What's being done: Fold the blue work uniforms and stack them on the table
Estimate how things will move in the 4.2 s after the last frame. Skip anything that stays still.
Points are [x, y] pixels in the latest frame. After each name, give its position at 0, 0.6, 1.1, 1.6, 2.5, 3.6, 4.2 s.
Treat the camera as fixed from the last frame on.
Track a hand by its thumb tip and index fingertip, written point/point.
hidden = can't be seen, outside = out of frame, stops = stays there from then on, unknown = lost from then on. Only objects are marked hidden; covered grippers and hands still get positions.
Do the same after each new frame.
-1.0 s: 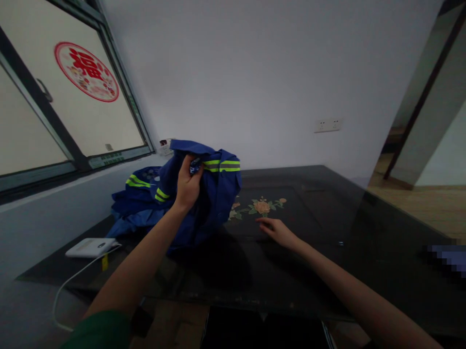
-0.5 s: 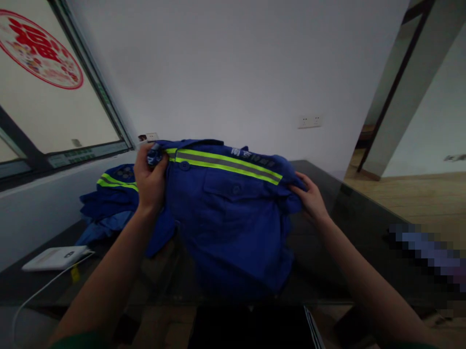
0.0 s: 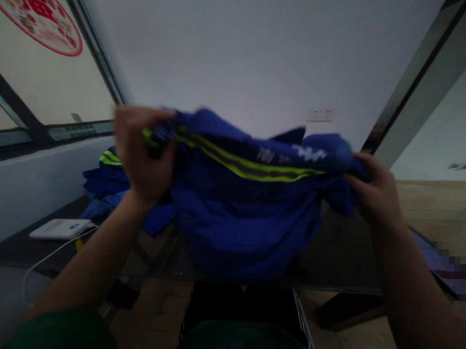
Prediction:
blue work shirt with reflective stripe: [248, 199] [252, 243] [238, 240] [240, 231] [245, 243] [237, 253] [237, 250]
left hand: [176, 146]/[186, 137] [202, 221]/[204, 216] [177, 183]/[178, 187] unknown
right hand: [340, 172]/[341, 156] [290, 197]/[287, 196] [297, 209]/[294, 207] [325, 201]/[322, 198] [284, 207]/[286, 211] [283, 201]/[279, 203] [282, 203]/[284, 203]

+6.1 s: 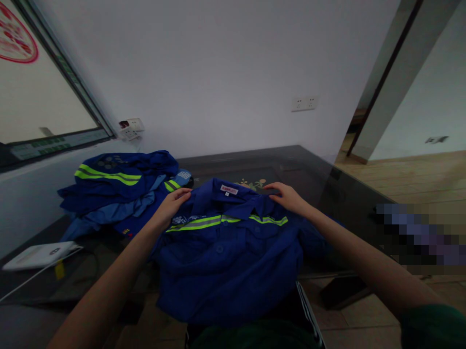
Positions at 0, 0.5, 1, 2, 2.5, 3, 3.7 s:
left hand: [194, 194]/[194, 192] [194, 184]/[194, 189] [222, 178]/[222, 170] [215, 169]/[214, 175] [209, 167]/[208, 173] [208, 170]/[208, 176] [192, 193]/[194, 194]
right hand: [271, 197]/[262, 191] [243, 192]/[243, 186] [244, 187]/[241, 188] [258, 184]/[248, 183] [260, 196]/[254, 200] [265, 185]/[256, 177] [258, 187]/[256, 188]

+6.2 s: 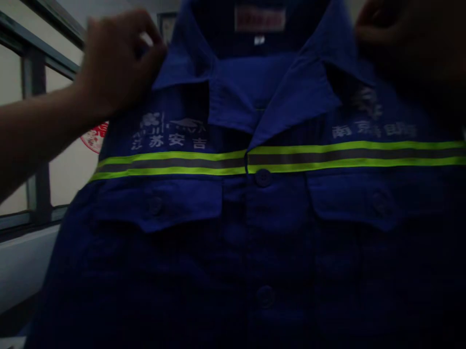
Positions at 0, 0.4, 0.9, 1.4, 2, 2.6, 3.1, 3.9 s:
blue work shirt with reflective stripe: hidden [271, 321] outside [271, 335] [268, 331] [266, 332] [265, 330] [269, 344]

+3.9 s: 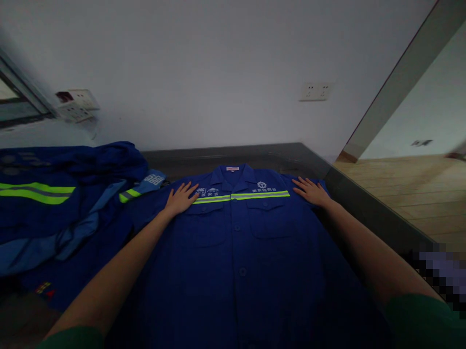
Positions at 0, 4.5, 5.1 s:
blue work shirt with reflective stripe: [240, 252] [274, 296] [279, 299]
right hand: [295, 189]/[293, 180] [238, 199]/[237, 196] [242, 202]/[241, 197]

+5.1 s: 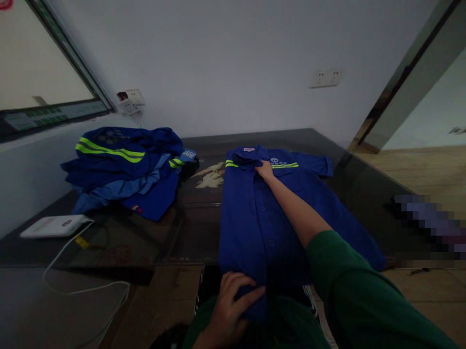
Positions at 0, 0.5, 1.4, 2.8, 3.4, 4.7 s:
blue work shirt with reflective stripe: [280, 218] [279, 217] [275, 222] [266, 226] stops
left hand: [247, 306]/[264, 289] [257, 301]/[271, 283] [246, 293]/[271, 251] [227, 162]/[229, 162] [243, 169]/[238, 161] [229, 165]/[224, 157]
right hand: [256, 168]/[255, 166] [256, 168]/[254, 165] [250, 180]/[247, 174] [261, 187]/[264, 174] [266, 195]/[267, 175] [273, 185]/[275, 173]

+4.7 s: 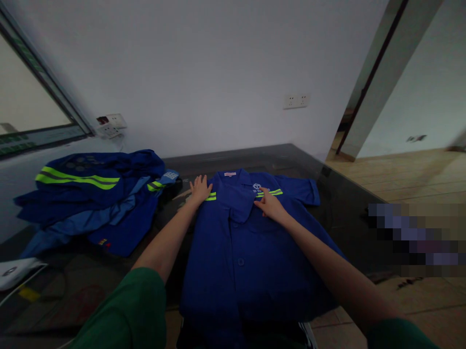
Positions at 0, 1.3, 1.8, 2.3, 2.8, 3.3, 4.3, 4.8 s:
blue work shirt with reflective stripe: [251, 252] [254, 250] [255, 254] [255, 255] [256, 251] [258, 238] [251, 221] [247, 234]
left hand: [211, 184]/[206, 176] [227, 211]/[230, 205] [223, 207]/[220, 198] [223, 201]/[218, 192] [216, 186]/[211, 181] [209, 179]/[209, 180] [207, 172]/[207, 173] [215, 183]/[210, 178]
right hand: [254, 203]/[255, 191] [236, 211]/[230, 212] [225, 231]/[224, 217] [227, 231]/[224, 219] [227, 231]/[224, 219] [228, 232]/[224, 219] [224, 219]/[220, 209] [221, 216]/[217, 207]

